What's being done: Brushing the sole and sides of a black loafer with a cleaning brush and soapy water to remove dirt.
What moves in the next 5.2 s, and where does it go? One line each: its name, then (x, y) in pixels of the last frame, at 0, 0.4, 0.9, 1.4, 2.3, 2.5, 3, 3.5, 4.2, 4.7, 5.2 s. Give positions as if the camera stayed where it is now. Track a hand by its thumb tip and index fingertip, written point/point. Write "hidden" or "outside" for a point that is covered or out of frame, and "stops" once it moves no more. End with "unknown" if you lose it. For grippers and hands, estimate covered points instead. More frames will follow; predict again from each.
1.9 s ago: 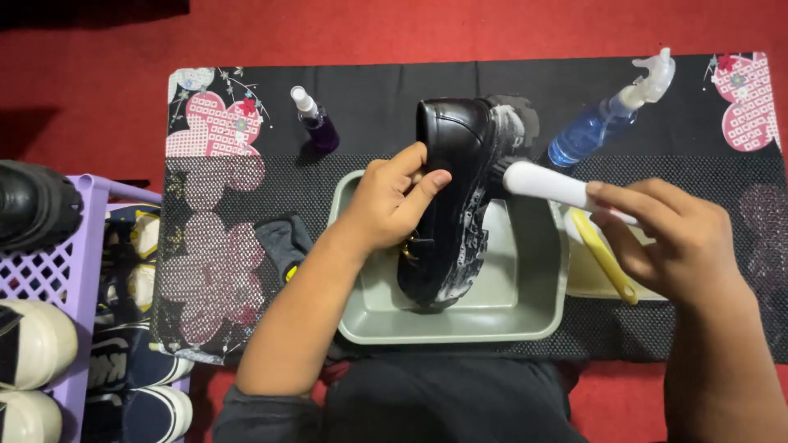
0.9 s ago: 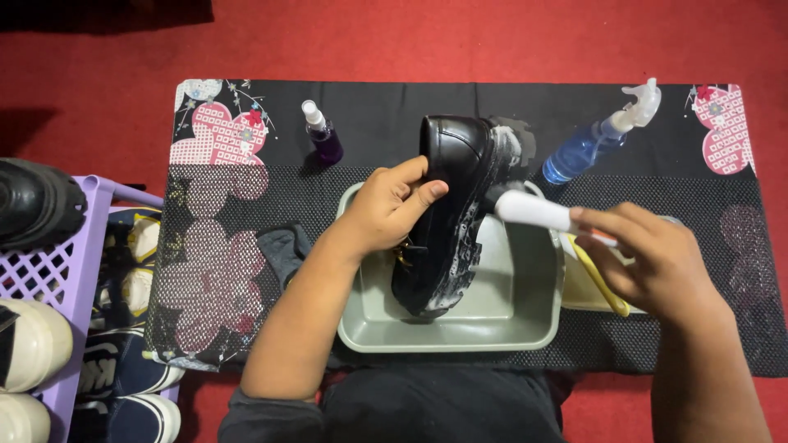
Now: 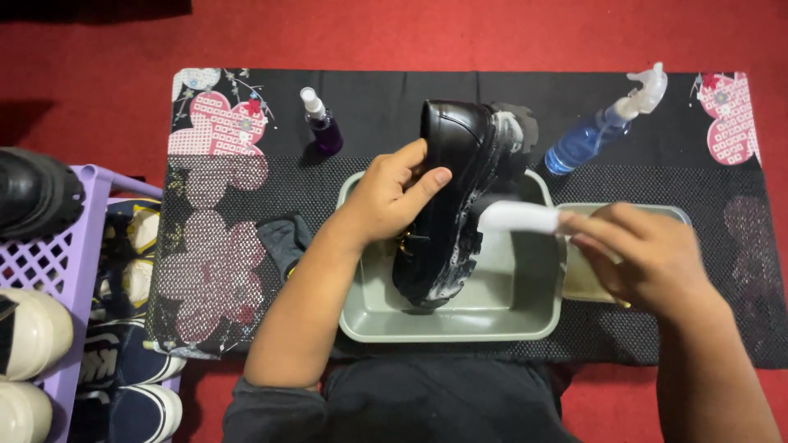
black chunky loafer: (458, 201) (460, 201) (461, 200) (461, 200) (460, 202) (460, 201) (459, 204) (477, 204) (482, 210) (492, 250) (491, 256)
white cleaning brush: (539, 220) (529, 235) (522, 226) (519, 232) (519, 278) (528, 241) (578, 154) (624, 188) (594, 250) (652, 274) (597, 300)
left hand: (445, 174)/(413, 184) (452, 188)/(416, 192) (451, 193)/(407, 198) (452, 193)/(407, 197) (453, 200)/(431, 188) (452, 191)/(458, 147) (451, 191)/(455, 175) (460, 213)/(487, 163) (454, 195)/(481, 178) (490, 221)/(470, 236) (493, 223)/(450, 247)
right hand: (578, 237)/(564, 222) (576, 254)/(555, 236) (578, 251)/(555, 231) (576, 262)/(553, 236) (563, 295)/(538, 271) (570, 259)/(550, 240) (608, 181)/(603, 158) (651, 226)/(660, 195) (648, 272)/(639, 255) (697, 303)/(711, 272) (644, 318)/(632, 291)

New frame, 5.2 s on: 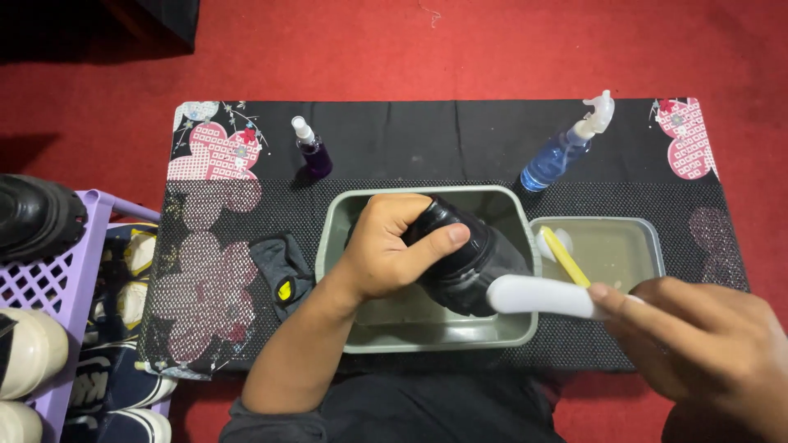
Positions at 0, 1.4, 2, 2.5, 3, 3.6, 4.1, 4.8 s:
black chunky loafer: (463, 258) (446, 218) (453, 223) (455, 225) (450, 231) (456, 228) (453, 234) (448, 232)
white cleaning brush: (564, 299) (522, 279) (553, 270) (555, 280) (569, 265) (534, 291) (581, 237) (577, 245)
left hand: (463, 229)/(427, 252) (429, 197)/(428, 212) (445, 213)/(417, 237) (444, 219)/(404, 244) (439, 219)/(400, 244) stops
right hand: (607, 314)/(593, 288) (559, 296)/(553, 286) (590, 287)/(589, 272) (607, 295)/(605, 278) (623, 283)/(617, 260) (588, 306)/(579, 283) (623, 249)/(618, 228) (624, 256)/(621, 234)

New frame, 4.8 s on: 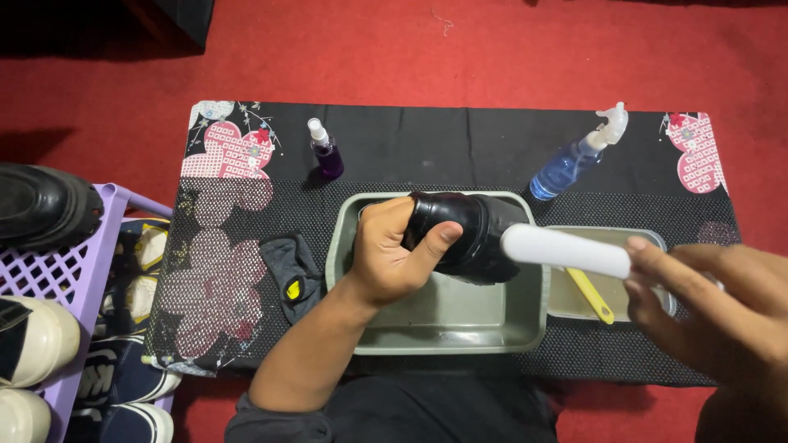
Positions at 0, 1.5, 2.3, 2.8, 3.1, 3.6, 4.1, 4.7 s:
black chunky loafer: (463, 236) (460, 249) (452, 225) (460, 227) (458, 223) (458, 225) (444, 214) (439, 203)
white cleaning brush: (589, 255) (563, 229) (553, 269) (551, 284) (535, 297) (559, 274) (494, 294) (582, 253)
left hand: (452, 225)/(417, 250) (447, 231)/(410, 253) (430, 211)/(415, 234) (441, 219)/(424, 236) (438, 217)/(421, 235) (440, 217)/(428, 233) (414, 201)/(431, 196) (426, 180)/(426, 162)
right hand: (636, 267)/(633, 245) (598, 244)/(585, 226) (587, 292)/(594, 279) (574, 310)/(584, 298) (563, 320)/(569, 309) (592, 302)/(597, 290) (531, 313)/(529, 305) (607, 282)/(621, 267)

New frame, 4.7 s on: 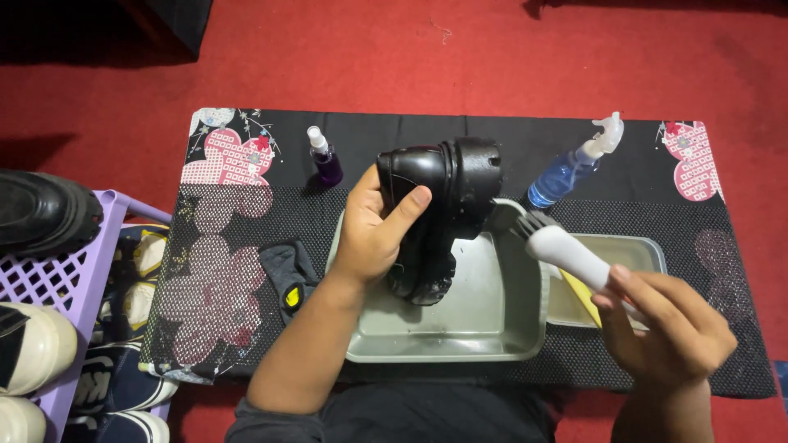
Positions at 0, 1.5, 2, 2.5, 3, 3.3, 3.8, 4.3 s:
black chunky loafer: (436, 212) (461, 209) (436, 238) (441, 258) stops
white cleaning brush: (579, 261) (503, 291) (571, 294) (554, 288) (523, 323) (518, 362) (526, 334) (524, 326)
left hand: (423, 189)/(424, 171) (447, 224)/(407, 242) (437, 241)/(394, 257) (444, 235)/(394, 255) (448, 239)/(388, 258) (451, 241)/(396, 263) (433, 233)/(401, 264) (437, 234)/(401, 265)
right hand: (604, 290)/(617, 276) (545, 309)/(525, 291) (588, 313)/(597, 290) (575, 311)/(581, 291) (553, 349)/(542, 317) (557, 379)/(540, 353) (562, 353)/(546, 326) (559, 348)/(545, 318)

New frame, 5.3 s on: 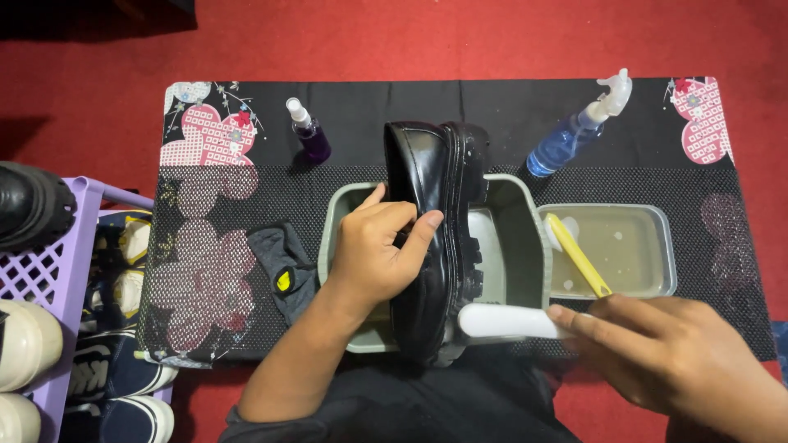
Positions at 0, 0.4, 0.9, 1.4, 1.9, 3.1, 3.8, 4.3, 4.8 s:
black chunky loafer: (436, 240) (441, 241) (443, 240) (446, 240) (441, 241) (425, 202) stops
white cleaning brush: (527, 322) (528, 235) (532, 329) (535, 324) (571, 272) (527, 280) (517, 271) stops
left hand: (434, 217)/(400, 248) (433, 226)/(422, 241) (444, 230)/(433, 246) (446, 229)/(433, 245) (439, 286)/(416, 241) (453, 207)/(431, 203) (452, 199)/(432, 198) (444, 195)/(421, 196) (436, 188)/(414, 194)
right hand: (582, 343)/(555, 310) (572, 243)/(559, 225) (603, 348)/(563, 313) (593, 337)/(562, 311) (605, 304)/(619, 268) (545, 306)/(555, 280) (539, 299)/(539, 277) stops

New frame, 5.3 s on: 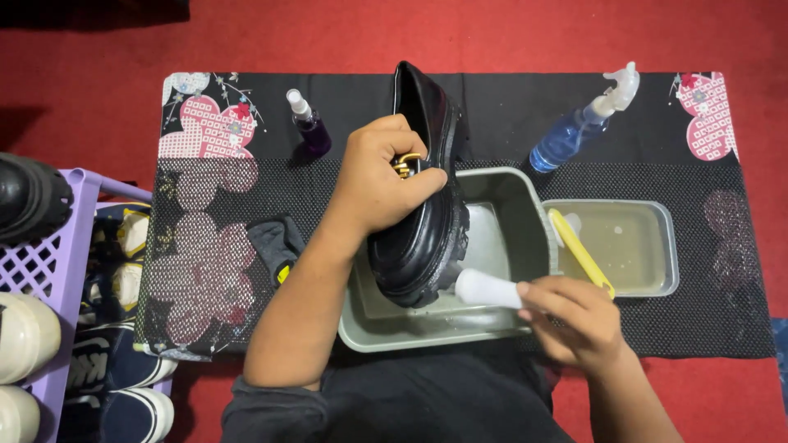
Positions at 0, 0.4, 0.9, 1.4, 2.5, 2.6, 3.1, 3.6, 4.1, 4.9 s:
white cleaning brush: (502, 293) (509, 279) (500, 300) (491, 314) (509, 280) (499, 316) (498, 313) (503, 294) (542, 242) (616, 255)
left hand: (433, 175)/(417, 178) (430, 170)/(414, 175) (433, 168)/(407, 172) (434, 167)/(408, 174) (441, 182)/(417, 189) (441, 181)/(423, 186) (440, 175)/(417, 185) (439, 174)/(416, 182) (443, 173)/(417, 181) (455, 169)/(433, 169)
right hand: (524, 308)/(515, 292) (529, 297)/(525, 283) (519, 312)/(520, 294) (514, 322)/(516, 306) (547, 295)/(536, 276) (533, 324)/(525, 304) (531, 323)/(527, 303) (540, 300)/(533, 288) (570, 262)/(568, 243) (630, 283)/(639, 271)

